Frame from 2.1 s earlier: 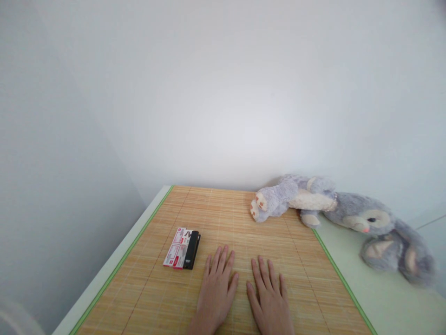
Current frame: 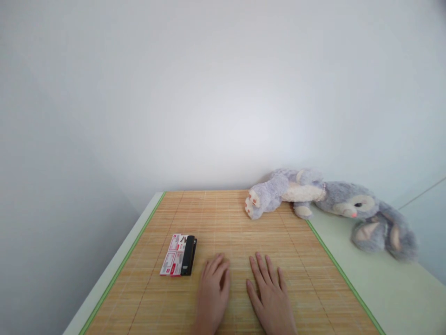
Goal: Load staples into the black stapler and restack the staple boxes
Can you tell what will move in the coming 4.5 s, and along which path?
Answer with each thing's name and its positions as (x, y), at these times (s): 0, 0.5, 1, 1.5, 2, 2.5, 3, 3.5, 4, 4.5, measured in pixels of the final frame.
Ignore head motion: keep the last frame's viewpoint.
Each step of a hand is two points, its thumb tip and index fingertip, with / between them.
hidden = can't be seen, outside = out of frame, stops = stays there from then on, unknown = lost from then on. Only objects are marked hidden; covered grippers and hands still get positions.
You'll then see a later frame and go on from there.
black stapler: (189, 255) (195, 258) (221, 249) (236, 246) (239, 248) stops
red and white staple box: (176, 264) (176, 264) (176, 264) (176, 264) (186, 270) (254, 282) (241, 280) (236, 282) (242, 279) (230, 282)
left hand: (224, 272)/(228, 258) (199, 264)/(191, 253) (225, 276)/(223, 260) (226, 274)/(222, 252) (189, 280)/(189, 267) (238, 297)/(238, 272) (229, 291)/(232, 275) stops

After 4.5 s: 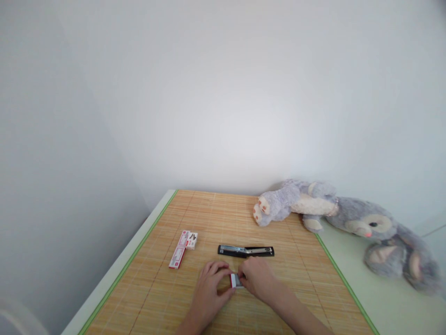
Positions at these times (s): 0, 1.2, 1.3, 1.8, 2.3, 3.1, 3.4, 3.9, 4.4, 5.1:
black stapler: (246, 251) (246, 251) (246, 251) (256, 265) (256, 265) (241, 265) (242, 265) (257, 260) (258, 266) (253, 268)
red and white staple box: (238, 280) (246, 283) (246, 283) (246, 283) (246, 283) (246, 283) (246, 283) (247, 287) (235, 277) (245, 277)
left hand: (232, 291)/(235, 275) (225, 267)/(224, 255) (223, 260)/(222, 245) (237, 277)/(237, 263) (237, 277)/(237, 264) (238, 277)/(237, 264) (235, 272)/(234, 260) (245, 303)/(251, 274) (243, 296)/(237, 268) (248, 295)/(243, 257)
right hand: (243, 278)/(241, 281) (253, 287)/(247, 281) (251, 286)/(247, 284) (245, 267)/(242, 267) (248, 273)/(244, 272) (244, 271)/(250, 269) (244, 272)/(245, 266) (258, 267)/(258, 264) (259, 270)/(260, 267) (255, 272)/(254, 265)

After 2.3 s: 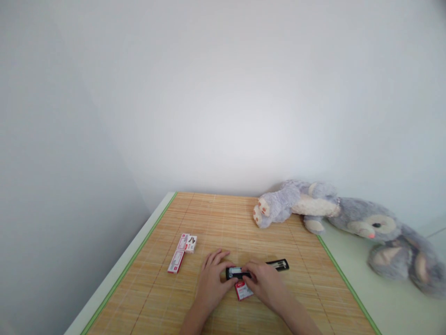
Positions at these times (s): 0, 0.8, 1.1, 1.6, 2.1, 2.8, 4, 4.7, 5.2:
black stapler: (256, 269) (241, 269) (242, 269) (257, 264) (259, 270) (254, 272) stops
red and white staple box: (244, 290) (244, 290) (244, 290) (247, 293) (235, 282) (245, 282) (245, 291) (245, 291) hidden
red and white staple box: (176, 262) (176, 262) (176, 262) (176, 262) (176, 262) (176, 262) (246, 280) stops
red and white staple box: (183, 242) (183, 242) (183, 242) (183, 242) (183, 242) (183, 242) (183, 242) (172, 244) (246, 278)
left hand: (237, 281)/(237, 268) (238, 282)/(237, 268) (235, 277)/(234, 264) (245, 309)/(251, 278) (243, 301)/(237, 272) (249, 301)/(243, 261) (252, 302)/(250, 272) (178, 250)/(176, 235) (242, 299)/(252, 267)
right hand: (248, 277)/(244, 277) (244, 275)/(250, 273) (244, 276)/(245, 270) (259, 271)/(259, 267) (259, 274)/(261, 270) (255, 277)/(255, 269) (258, 280)/(256, 269) stops

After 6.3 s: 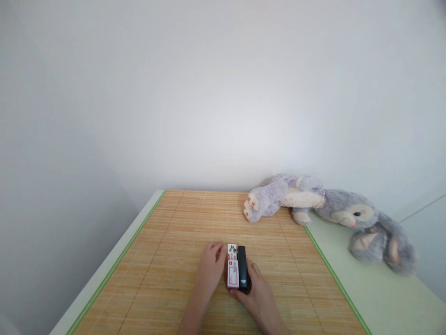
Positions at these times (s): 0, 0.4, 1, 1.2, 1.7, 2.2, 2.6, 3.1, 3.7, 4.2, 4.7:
black stapler: (242, 267) (256, 266) (297, 264) stops
red and white staple box: (233, 274) (247, 270) (291, 270) stops
small white staple box with black picture: (232, 252) (245, 251) (282, 249) stops
left hand: (227, 248)/(227, 244) (251, 269)/(239, 249) (280, 271)/(279, 247) (281, 281)/(281, 251) (271, 281)/(271, 253) (219, 280)/(217, 255) stops
right hand: (237, 289)/(240, 256) (257, 288)/(252, 255) (298, 288)/(289, 258) (300, 289)/(290, 257) (305, 288)/(304, 254) (233, 287)/(236, 261) (231, 281)/(234, 258) unknown

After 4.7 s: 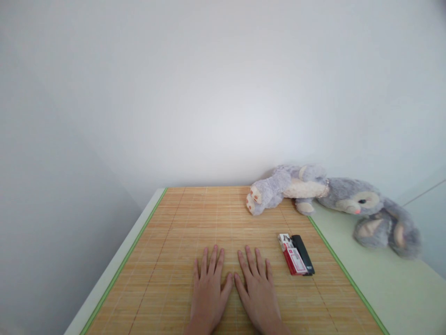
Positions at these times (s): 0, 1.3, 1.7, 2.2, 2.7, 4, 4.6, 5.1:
black stapler: (303, 254) (303, 254) (303, 254) (303, 254) (301, 253) (253, 264) stops
red and white staple box: (293, 267) (293, 267) (293, 267) (293, 267) hidden (204, 243) (211, 234) (211, 234)
red and white staple box: (295, 264) (295, 264) (295, 264) (295, 264) hidden (200, 242) (197, 243) (193, 242)
red and white staple box: (298, 260) (298, 260) (298, 260) (298, 260) (296, 260) (194, 245) (192, 245) (182, 256)
small white staple box with black picture: (286, 241) (286, 241) (286, 241) (286, 241) (284, 240) (226, 248) stops

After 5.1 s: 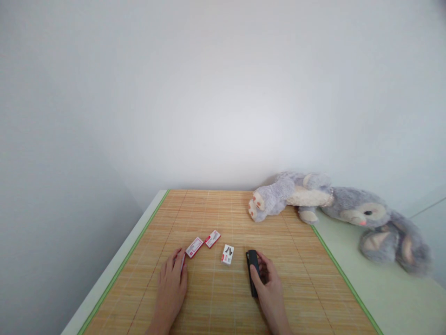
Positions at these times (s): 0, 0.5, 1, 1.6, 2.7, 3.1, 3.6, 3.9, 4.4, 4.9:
black stapler: (254, 273) (254, 271) (263, 274) (244, 265) (258, 265) stops
red and white staple box: (213, 238) (215, 236) (222, 283) (234, 289) (238, 289) (237, 287) (232, 283) (229, 284) (234, 283) (238, 287)
red and white staple box: (183, 261) (180, 250) stops
left hand: (185, 265)/(187, 248) (216, 249)/(216, 233) (222, 294)/(227, 275) (235, 287)/(236, 268) (234, 305)/(233, 283) (229, 304)/(227, 268) (231, 296)/(228, 266) (224, 297)/(226, 278) (225, 296)/(226, 278) (234, 301)/(233, 278)
right hand: (254, 266)/(257, 253) (250, 266)/(261, 249) (266, 282)/(259, 265) (236, 268)/(238, 260) (249, 296)/(248, 279) (251, 282)/(247, 266) (235, 265)/(234, 267) (235, 286)/(231, 288) (240, 284)/(237, 281) (247, 297)/(243, 283)

